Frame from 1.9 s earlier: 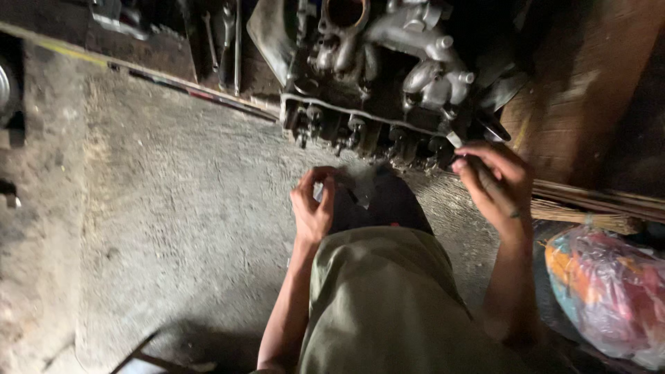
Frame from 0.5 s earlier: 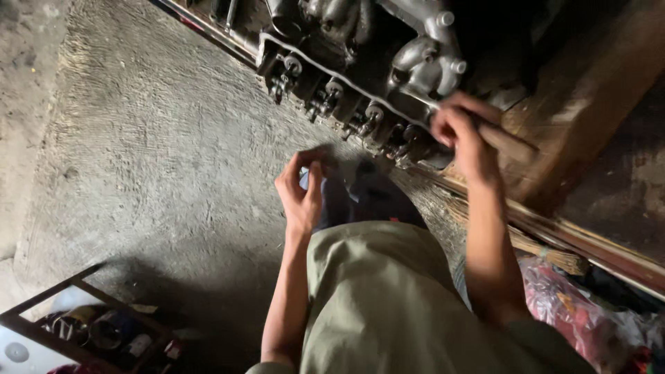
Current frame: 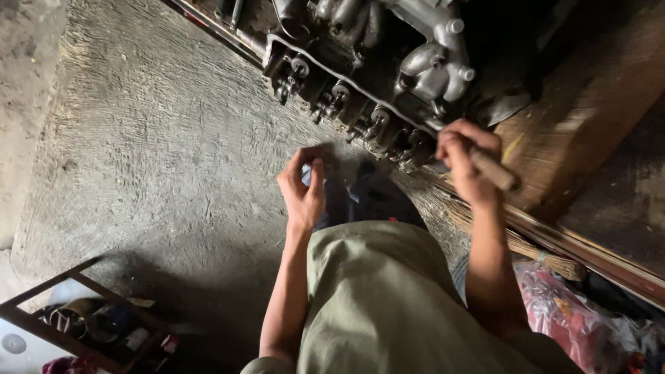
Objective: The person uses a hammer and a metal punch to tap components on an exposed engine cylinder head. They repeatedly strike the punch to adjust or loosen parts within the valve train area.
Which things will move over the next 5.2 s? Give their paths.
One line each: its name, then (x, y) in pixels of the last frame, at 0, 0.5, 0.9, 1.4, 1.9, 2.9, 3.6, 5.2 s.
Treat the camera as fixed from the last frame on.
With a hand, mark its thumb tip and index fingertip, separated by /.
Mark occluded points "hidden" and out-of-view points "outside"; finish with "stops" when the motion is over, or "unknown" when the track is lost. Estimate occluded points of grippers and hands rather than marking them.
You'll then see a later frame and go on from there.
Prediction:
wooden-handled metal chisel: (474, 156) (423, 158) (408, 158) (455, 158) (461, 148) (464, 91) (475, 106) (439, 141)
left hand: (315, 159)/(322, 153) (319, 154)/(327, 149) (318, 157)/(325, 152) (316, 157)/(322, 154) (318, 160)/(322, 155) (310, 158)/(314, 150) (302, 155)/(307, 147) (307, 153)/(316, 145)
right hand: (448, 134)/(440, 144) (407, 137)/(404, 140) (395, 138)/(395, 135) (430, 137)/(424, 139) (439, 129)/(430, 135) (435, 83)/(430, 100) (446, 93)/(441, 109) (426, 117)/(428, 127)

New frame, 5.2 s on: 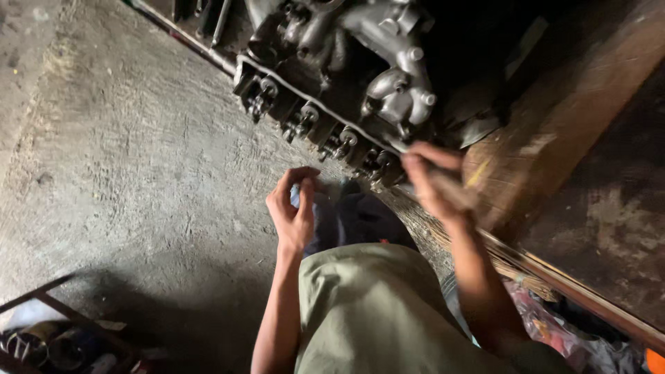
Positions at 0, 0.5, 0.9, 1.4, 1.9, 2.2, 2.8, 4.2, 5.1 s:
wooden-handled metal chisel: (436, 176) (398, 160) (405, 152) (444, 156) (429, 92) (440, 98) (475, 137) (492, 179) (464, 216)
right hand: (424, 151)/(426, 162) (384, 140)/(383, 150) (383, 130)/(382, 139) (421, 135)/(412, 141) (402, 76)/(398, 92) (415, 90)/(411, 114) (452, 115)/(438, 139) (475, 154)/(464, 156) (462, 197)/(450, 177)

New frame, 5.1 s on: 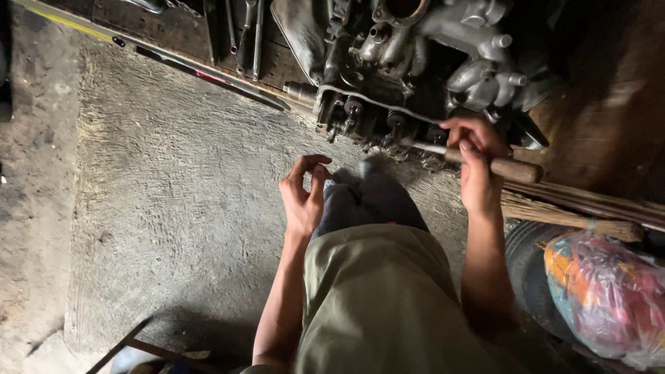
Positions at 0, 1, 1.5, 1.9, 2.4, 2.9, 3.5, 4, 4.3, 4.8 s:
wooden-handled metal chisel: (474, 160) (443, 135) (456, 136) (450, 153) (446, 116) (455, 131) (439, 105) (462, 123) (430, 129) (444, 135)
left hand: (318, 167)/(327, 159) (316, 158)/(322, 152) (322, 153)/(328, 148) (322, 151)/(332, 145) (322, 152)/(331, 144) (318, 148)/(327, 138) (321, 150)/(329, 142) (320, 149)/(329, 140) (318, 148)/(327, 140) (313, 147)/(323, 140)
right hand: (466, 140)/(450, 126) (420, 119)/(415, 130) (433, 121)/(431, 131) (429, 128)/(426, 142) (426, 102)/(423, 116) (435, 115)/(431, 126) (426, 85)/(422, 99) (442, 104)/(440, 121) (414, 105)/(409, 117) (427, 118)/(424, 128)

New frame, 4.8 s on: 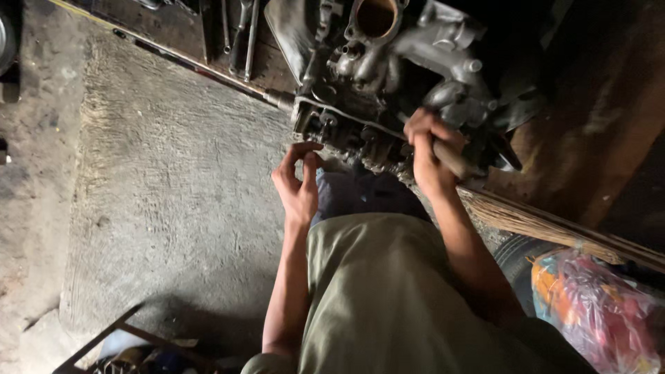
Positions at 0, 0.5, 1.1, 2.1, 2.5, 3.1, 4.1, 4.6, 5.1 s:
wooden-handled metal chisel: (436, 148) (429, 161) (434, 155) (428, 131) (442, 85) (415, 58) (384, 74) (402, 84) (416, 92)
left hand: (309, 153)/(319, 146) (311, 150)/(320, 144) (311, 152)/(320, 144) (317, 163)/(325, 157) (319, 170)/(326, 165) (300, 171)/(307, 164) (322, 162)/(312, 143) (323, 168)/(315, 141) (327, 172)/(319, 139)
right hand: (420, 130)/(417, 140) (415, 134)/(416, 148) (419, 128)/(415, 146) (406, 117)/(406, 129) (420, 78)/(424, 87) (395, 58)/(402, 72) (364, 75)/(370, 86) (382, 76)/(388, 90) (392, 86)/(397, 99)

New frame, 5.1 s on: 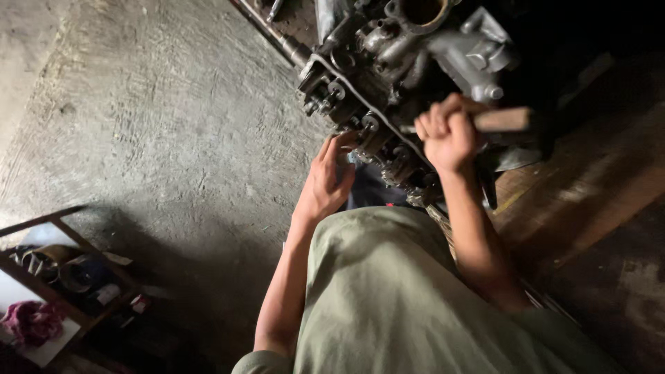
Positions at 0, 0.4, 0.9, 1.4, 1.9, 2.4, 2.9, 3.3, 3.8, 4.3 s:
wooden-handled metal chisel: (468, 124) (462, 115) (457, 116) (452, 137) (456, 127) (471, 118) (467, 106) (452, 101) (457, 97) (453, 94)
left hand: (349, 168)/(354, 133) (351, 167)/(355, 132) (352, 172)/(356, 136) (355, 171)/(361, 134) (359, 173)/(367, 135) (356, 172)/(366, 135) (353, 168)/(362, 135) (352, 170)/(358, 135) stops
right hand: (447, 107)/(445, 121) (447, 101)/(444, 111) (437, 102)/(436, 111) (440, 114)/(439, 127) (452, 105)/(447, 115) (460, 100)/(458, 115) (447, 96)/(444, 108) (434, 89)/(434, 102) (438, 84)/(437, 96) (427, 95)/(429, 114)

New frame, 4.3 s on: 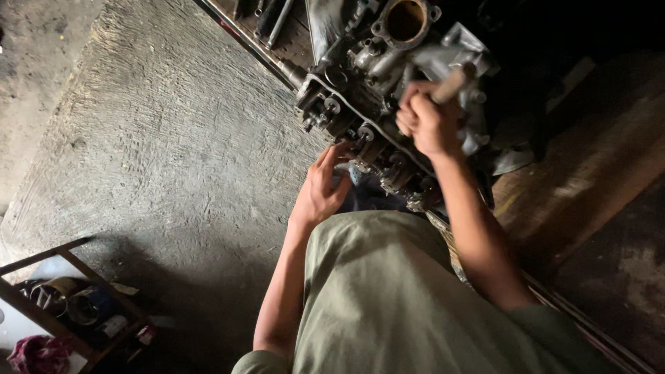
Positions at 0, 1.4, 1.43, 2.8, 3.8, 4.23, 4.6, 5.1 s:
wooden-handled metal chisel: (436, 98) (441, 110) (444, 112) (444, 103) (469, 90) (464, 97) (463, 94) (475, 125)
left hand: (345, 176)/(349, 143) (347, 177)/(355, 138) (348, 177)/(355, 138) (346, 174)/(362, 141) (350, 174)/(366, 141) (346, 173)/(362, 142) stops
right hand: (412, 100)/(416, 118) (423, 94)/(422, 119) (426, 99)/(424, 118) (426, 92)/(426, 111) (448, 81)/(447, 94) (445, 84)/(447, 94) (445, 77)/(445, 92) (459, 103)/(465, 111)

